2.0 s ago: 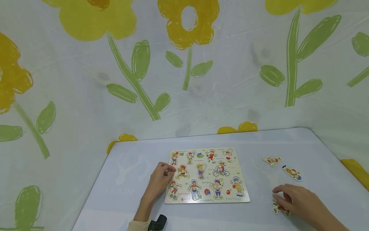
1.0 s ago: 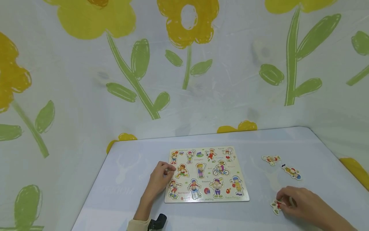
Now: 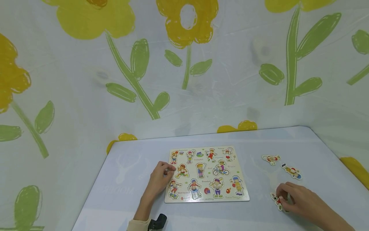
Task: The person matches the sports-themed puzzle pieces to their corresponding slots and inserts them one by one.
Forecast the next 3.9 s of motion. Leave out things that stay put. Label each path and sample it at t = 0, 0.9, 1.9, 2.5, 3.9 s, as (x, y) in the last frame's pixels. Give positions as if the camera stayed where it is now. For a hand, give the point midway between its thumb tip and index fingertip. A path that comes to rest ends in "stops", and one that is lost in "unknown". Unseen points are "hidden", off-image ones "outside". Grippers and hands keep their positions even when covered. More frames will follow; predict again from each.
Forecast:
soccer player puzzle piece: (279, 201) (278, 200) (245, 174) (219, 160) (211, 155)
right hand: (279, 202) (278, 200) (244, 172) (219, 159) (209, 155)

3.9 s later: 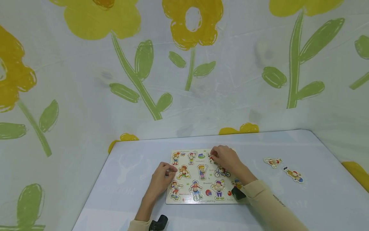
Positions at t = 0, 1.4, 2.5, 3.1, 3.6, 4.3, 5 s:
tennis player puzzle piece: (273, 162) (273, 162) (274, 160) (273, 160) (272, 159) (271, 160) (257, 159)
right hand: (211, 157) (242, 161) (272, 162) (273, 163) (270, 163) (269, 163) (256, 161)

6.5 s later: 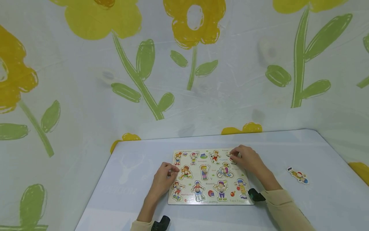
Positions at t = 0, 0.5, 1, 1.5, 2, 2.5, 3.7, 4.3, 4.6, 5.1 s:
right hand: (230, 157) (231, 157) (231, 157) (241, 160) (262, 166) (283, 168) (295, 175) (295, 174) (295, 174) (291, 174)

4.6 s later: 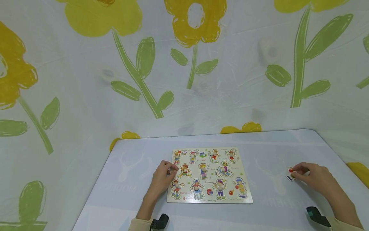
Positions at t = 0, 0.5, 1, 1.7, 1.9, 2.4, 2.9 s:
blue-capped table tennis player puzzle piece: (294, 173) (290, 173) (281, 173) (262, 176) (256, 178) (243, 185) (241, 187)
right hand: (293, 173) (289, 173) (279, 174) (260, 177) (254, 179) (241, 185) (238, 188)

